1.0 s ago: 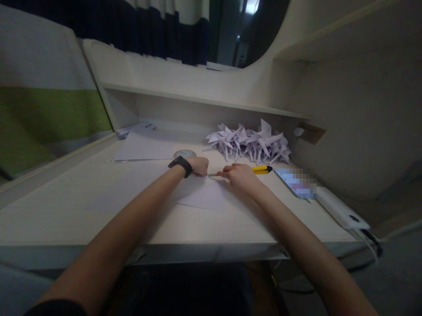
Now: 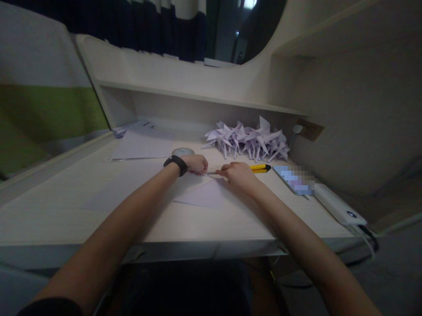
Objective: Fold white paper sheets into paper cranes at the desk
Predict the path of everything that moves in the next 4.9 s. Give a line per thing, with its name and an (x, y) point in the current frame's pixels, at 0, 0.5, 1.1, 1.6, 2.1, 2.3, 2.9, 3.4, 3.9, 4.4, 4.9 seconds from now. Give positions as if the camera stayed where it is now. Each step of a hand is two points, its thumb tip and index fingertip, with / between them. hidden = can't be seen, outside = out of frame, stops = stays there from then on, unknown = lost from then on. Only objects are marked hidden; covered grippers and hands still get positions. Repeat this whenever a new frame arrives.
thin rolled white paper stick: (203, 175) (203, 175) (203, 174) (206, 171) (205, 165) (205, 161) (207, 161) (207, 160) (207, 161) (207, 161) (203, 162)
left hand: (200, 173)/(203, 176) (201, 173)/(203, 175) (201, 173)/(203, 175) (202, 171)/(203, 172) (203, 164)/(203, 166) (203, 161)/(205, 163) (204, 163)/(209, 166) (204, 160)/(210, 161) (202, 162)/(206, 167) (206, 161)/(209, 163) (202, 162)/(202, 167)
right hand: (225, 177)/(217, 174) (226, 178)/(218, 174) (226, 178)/(219, 175) (227, 177)/(219, 170) (227, 173)/(219, 165) (227, 171)/(220, 163) (226, 170)/(220, 164) (228, 173)/(220, 162) (223, 172)/(218, 165) (224, 174)/(219, 163) (235, 168)/(226, 161)

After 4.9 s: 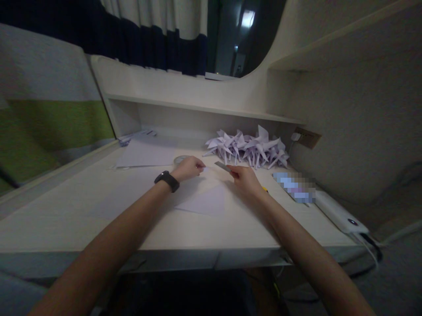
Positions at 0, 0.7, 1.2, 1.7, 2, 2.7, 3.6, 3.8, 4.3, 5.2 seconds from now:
yellow utility knife: (249, 178) (238, 174) (258, 188) stops
white paper folded into a triangle: (206, 202) (206, 202) (206, 202) (208, 202) (211, 202) (218, 201) (216, 200) (214, 204) (208, 179) (214, 158)
left hand: (202, 170)/(203, 174) (205, 180)/(205, 181) (206, 178)/(205, 181) (214, 186)/(208, 190) (210, 189)/(206, 195) (205, 189)/(203, 192) (213, 186)/(210, 190) (214, 193)/(210, 197) (206, 171)/(204, 178) (218, 175)/(210, 156)
right hand: (234, 175)/(226, 168) (238, 176)/(238, 179) (220, 188)/(218, 183) (223, 195)/(225, 190) (223, 191)/(226, 194) (231, 187)/(231, 189) (231, 186)/(231, 188) (228, 188)/(228, 190) (235, 167)/(232, 170) (220, 163)/(220, 171)

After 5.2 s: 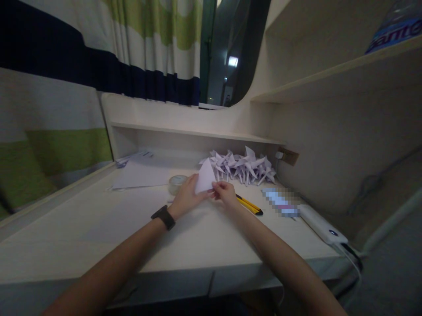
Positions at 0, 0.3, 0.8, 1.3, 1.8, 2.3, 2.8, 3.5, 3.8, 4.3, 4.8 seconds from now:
left hand: (210, 193)/(203, 176) (208, 195)/(205, 181) (205, 191)/(202, 182) (205, 194)/(201, 182) (204, 193)/(202, 182) (203, 191)/(203, 182) (204, 192)/(207, 189) (204, 193)/(206, 191) (202, 191)/(204, 192) (194, 181)/(192, 184) (191, 181)/(185, 179)

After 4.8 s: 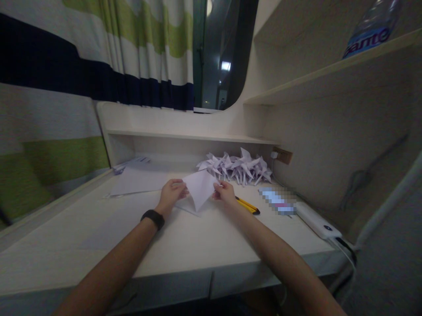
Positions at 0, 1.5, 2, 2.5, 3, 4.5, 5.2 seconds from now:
white paper folded into a triangle: (199, 188) (205, 182) (207, 180) (204, 182) (207, 191) (209, 199) (208, 198)
left hand: (188, 184)/(183, 182) (188, 188)/(189, 190) (191, 189)/(190, 192) (197, 192)/(196, 196) (200, 191)/(199, 189) stops
right hand: (213, 183)/(215, 185) (225, 182)/(224, 182) (226, 179)/(227, 180) (219, 180)/(222, 176) (208, 188)/(210, 182) (206, 194)/(209, 186) (206, 194)/(208, 186)

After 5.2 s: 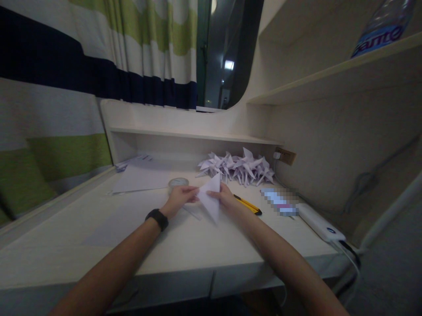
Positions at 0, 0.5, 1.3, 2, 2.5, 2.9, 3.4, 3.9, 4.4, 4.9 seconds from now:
white paper folded into a triangle: (210, 197) (209, 195) (209, 196) (209, 198) (205, 204) (205, 207) (200, 211) (200, 206) (201, 202) (199, 197)
left hand: (202, 191)/(201, 190) (200, 188)/(198, 189) (200, 190)/(200, 188) (201, 191)/(202, 188) (201, 191)/(202, 187) (201, 192)/(202, 188) (200, 191)/(202, 188) (198, 184)/(200, 181) (200, 183)/(201, 179) (200, 180)/(202, 176)
right hand: (208, 193)/(210, 185) (208, 188)/(207, 186) (208, 190)/(208, 186) (206, 191)/(205, 189) (206, 189)/(202, 191) (205, 192)/(202, 192) (205, 187)/(204, 191) (202, 179)/(202, 184) (206, 175)/(204, 182) (206, 171)/(200, 174)

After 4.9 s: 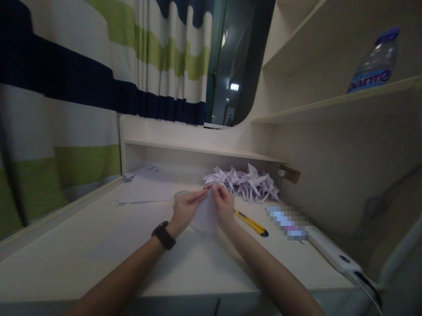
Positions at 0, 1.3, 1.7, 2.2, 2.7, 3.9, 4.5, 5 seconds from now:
white paper folded into a triangle: (206, 213) (207, 216) (207, 215) (207, 218) (204, 222) (200, 226) (199, 224) (199, 222)
left hand: (208, 196)/(210, 191) (208, 196)/(210, 192) (208, 197)/(209, 191) (208, 197)/(209, 190) (207, 197)/(208, 192) (207, 201)/(207, 198) (204, 200)/(205, 199) (202, 199)/(203, 197)
right hand: (214, 187)/(208, 190) (211, 186)/(209, 186) (212, 184)/(210, 186) (212, 183)/(211, 186) (208, 189)/(210, 192) (205, 196)/(207, 202) (203, 198)/(206, 205) (202, 201)/(205, 207)

